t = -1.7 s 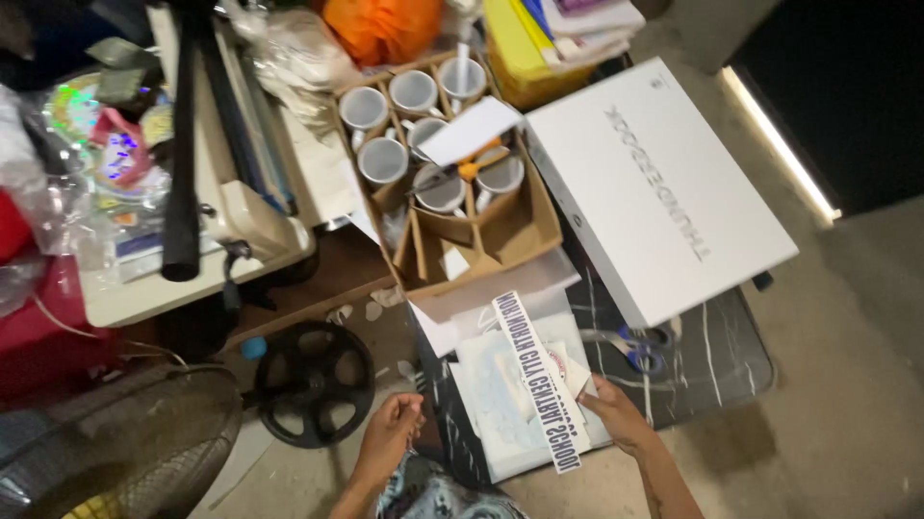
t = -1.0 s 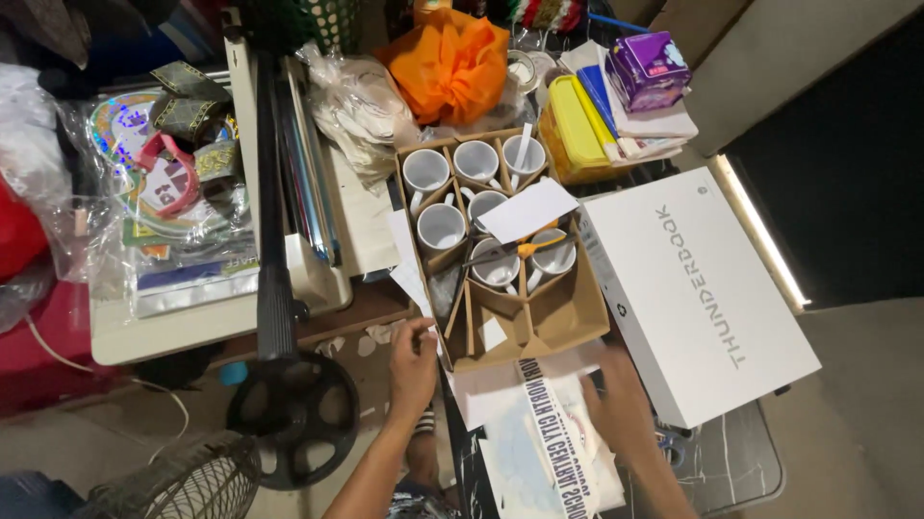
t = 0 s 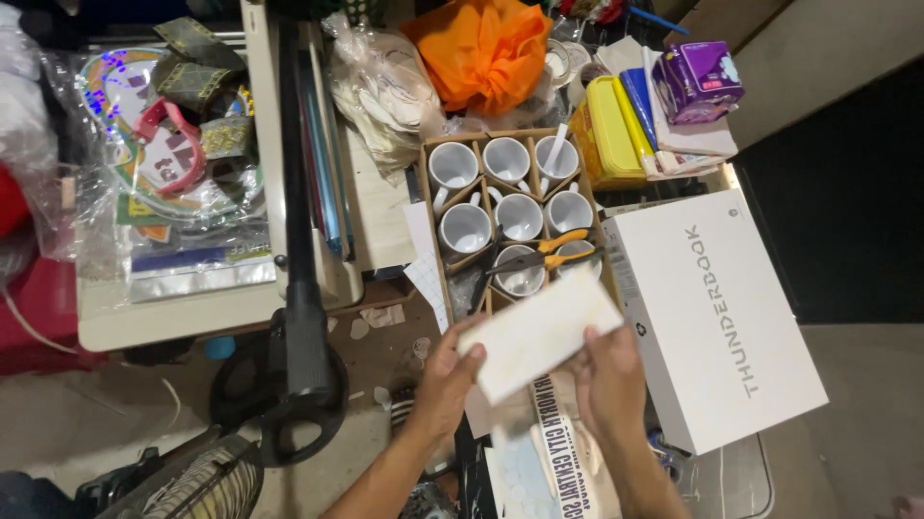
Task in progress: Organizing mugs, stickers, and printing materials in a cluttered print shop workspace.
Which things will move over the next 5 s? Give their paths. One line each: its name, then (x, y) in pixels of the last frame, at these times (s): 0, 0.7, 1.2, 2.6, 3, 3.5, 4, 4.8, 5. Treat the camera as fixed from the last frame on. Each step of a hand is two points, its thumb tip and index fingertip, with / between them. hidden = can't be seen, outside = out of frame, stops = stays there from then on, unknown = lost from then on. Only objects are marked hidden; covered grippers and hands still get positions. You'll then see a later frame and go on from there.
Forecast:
small white card: (540, 333) (387, 418) hidden hidden hidden hidden hidden hidden hidden
black comb: (484, 277) (484, 277) (484, 277) (622, 310) (617, 406) (631, 454) (619, 452) (647, 477) (658, 489)
crumpled clear plastic wrap: (462, 288) (462, 288) (462, 288) (462, 288) (462, 288) (486, 220) (438, 313) (471, 209) (462, 216)
left hand: (479, 348)/(482, 322) (386, 392)/(386, 377) (352, 375)/(368, 392) (373, 380)/(362, 368) (468, 287)/(464, 270) (500, 249)/(476, 248) (453, 333)/(448, 310) (494, 238)/(484, 219) (488, 238)/(474, 225)
right hand: (591, 332)/(587, 311) (435, 478)/(422, 457) (449, 486)/(438, 470) (656, 281)/(660, 266) (642, 376)/(663, 346) (645, 424)/(648, 390) (668, 418)/(679, 384) (691, 455)/(705, 425) (704, 469)/(719, 439)

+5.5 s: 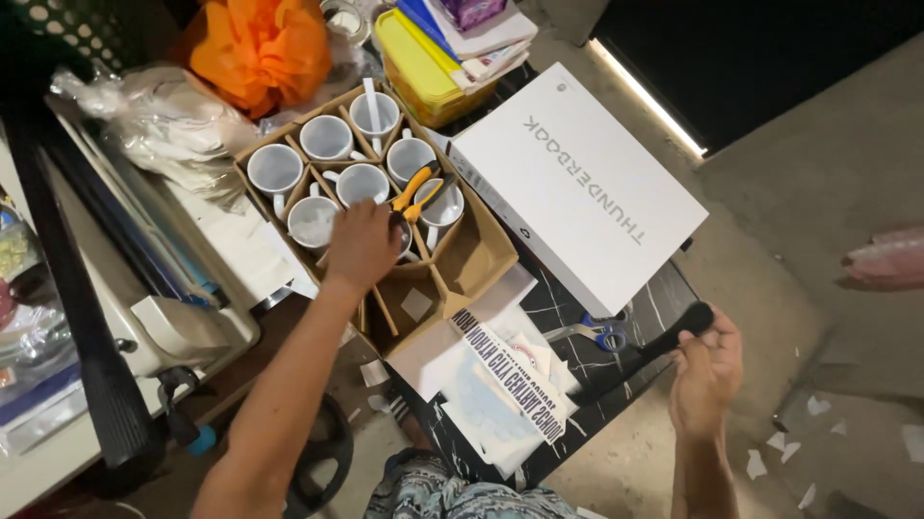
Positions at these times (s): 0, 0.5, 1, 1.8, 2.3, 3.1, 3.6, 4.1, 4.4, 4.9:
cardboard tray of white mugs: (372, 216) (372, 216) (372, 216) (372, 216) (372, 216) (372, 216) (390, 214) (404, 217) (405, 213) (400, 225)
black comb: (642, 356) (618, 357) (597, 337) (583, 330) (576, 288) (576, 288) (576, 288) hidden hidden hidden
crumpled clear plastic wrap: (312, 222) (312, 222) (312, 222) (312, 222) (312, 222) (312, 222) (312, 222) (328, 215) (328, 210) (309, 207)
orange-handled scissors: (404, 203) (403, 202) (572, 363) (555, 330) (555, 330) (555, 330) (555, 330) (555, 330) (555, 330) hidden
narrow white paper strip: (372, 108) (372, 108) (372, 108) (372, 108) (383, 91) (539, 305) (556, 317) (572, 329) (572, 329) hidden
left hand: (394, 226)/(386, 214) (393, 225)/(381, 214) (538, 376)/(547, 358) (524, 250)/(521, 244) (403, 110)/(390, 105) (451, 332)/(449, 319) (418, 348)/(345, 309) (337, 293)/(335, 280) (321, 270)/(328, 258) (280, 254)/(330, 248)
right hand: (687, 334)/(706, 309) (662, 368)/(682, 353) (639, 359)/(652, 347) (634, 360)/(645, 345) unknown

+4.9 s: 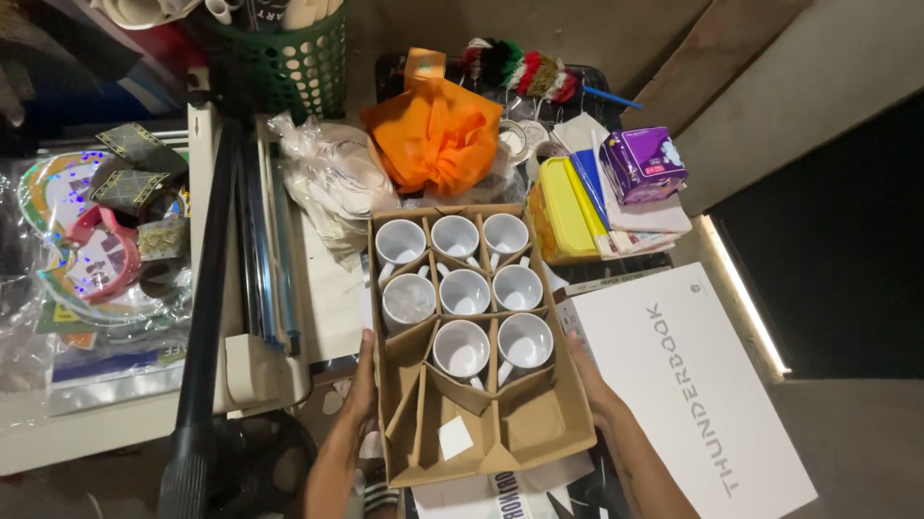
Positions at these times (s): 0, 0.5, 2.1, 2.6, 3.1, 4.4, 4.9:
cardboard tray of white mugs: (474, 339) (478, 334) outside outside outside outside outside
crumpled clear plastic wrap: (409, 298) (409, 291) outside outside outside outside outside
left hand: (365, 335)/(405, 340) (375, 315)/(409, 319) outside unknown
right hand: (576, 333)/(541, 341) (554, 335)/(524, 338) unknown

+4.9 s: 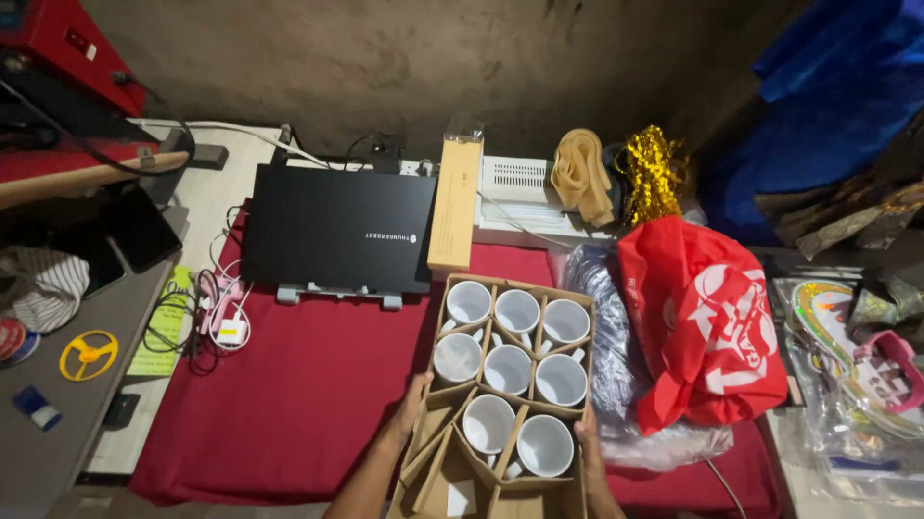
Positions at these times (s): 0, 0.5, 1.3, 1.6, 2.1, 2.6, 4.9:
cardboard tray of white mugs: (502, 404) (511, 391) (506, 388) (504, 386) (511, 382) (530, 379) hidden
crumpled clear plastic wrap: (456, 358) (463, 347) (464, 355) (461, 353) (463, 351) (482, 350) hidden
left hand: (424, 381)/(448, 396) (437, 367)/(459, 371) (474, 256)/(440, 216) (458, 254)/(434, 214) (447, 366)/(439, 341) (471, 367)/(455, 337) outside
right hand: (581, 422)/(579, 390) (586, 398)/(576, 381) (584, 399)/(587, 371) (583, 396)/(586, 369) (584, 391)/(590, 365) (601, 381)/(605, 357) outside

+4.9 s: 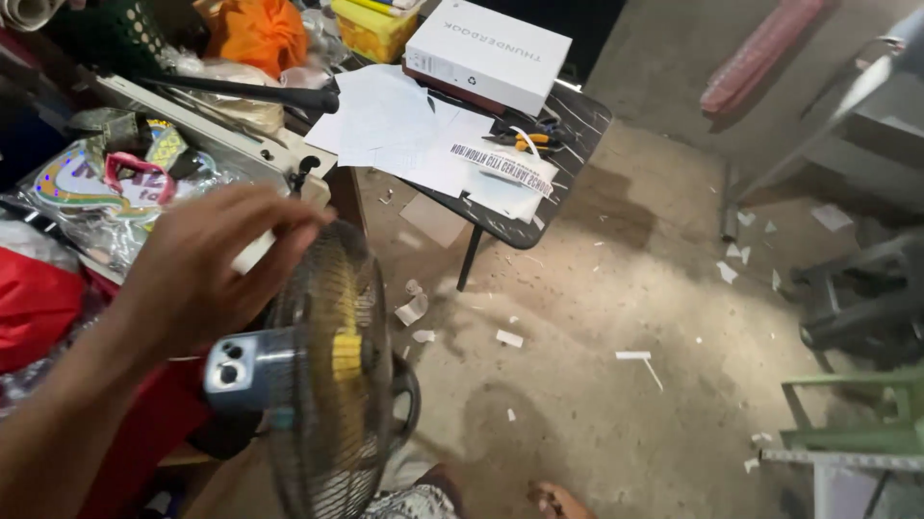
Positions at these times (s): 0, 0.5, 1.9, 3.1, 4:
white grid-backed paper sheets: (383, 123) (383, 123) (393, 131) (401, 116) (401, 119)
school name sticker strip: (501, 167) (501, 167) (521, 158) (513, 157) (503, 129)
left hand: (307, 234)/(320, 218) (488, 130)/(484, 122) (412, 149)/(395, 151) (395, 109)/(358, 119) (382, 108)/(378, 104)
right hand: (548, 485)/(543, 479) (591, 362)/(584, 355) (557, 155)/(549, 161) (537, 173)/(528, 175) (528, 138)/(513, 128)

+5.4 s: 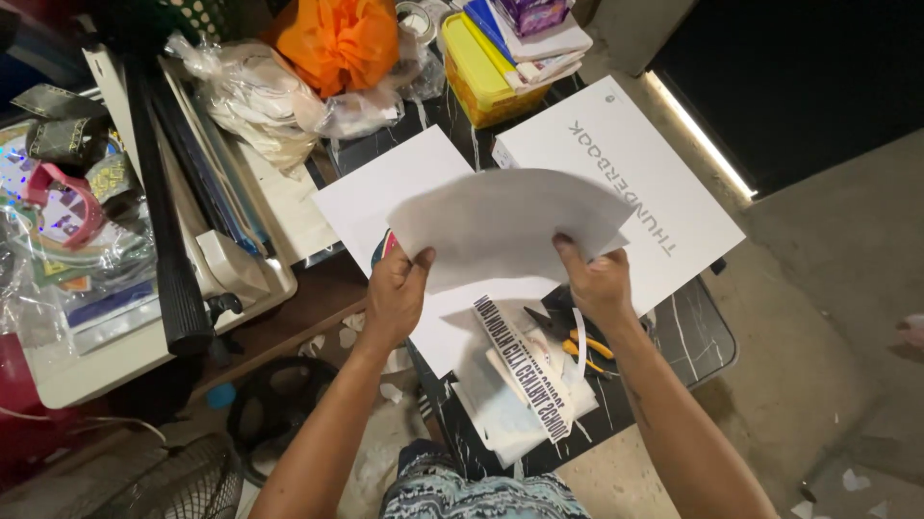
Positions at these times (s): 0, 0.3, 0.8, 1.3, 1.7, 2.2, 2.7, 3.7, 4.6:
orange-handled scissors: (572, 340) (572, 340) (572, 340) (572, 340) (589, 348) (616, 354) (671, 337) stops
narrow white paper strip: (580, 339) (580, 339) (580, 339) (580, 339) (580, 339) (596, 347) (649, 334) (627, 377) hidden
white grid-backed paper sheets: (508, 228) (482, 263) (465, 218) (427, 283) (380, 342) (414, 388) (438, 392) (464, 403) (463, 411)
blue-handled scissors: (631, 336) (631, 336) (636, 334) (642, 331) (646, 329) hidden hidden (719, 343) (719, 343)
left hand: (430, 254)/(434, 255) (431, 272)/(429, 253) (415, 254)/(422, 249) (387, 320)/(394, 317) (361, 388)/(364, 382) (407, 440)/(401, 424) (436, 447)/(423, 435) (448, 453)/(440, 439) (442, 455)/(439, 442)
right hand: (554, 245)/(555, 241) (514, 262)/(516, 264) (528, 260)/(528, 253) (591, 322)/(585, 313) (607, 367)/(621, 331) (627, 358)/(641, 329) (688, 348)/(699, 318) (648, 377)/(642, 385) (672, 414)/(669, 402)

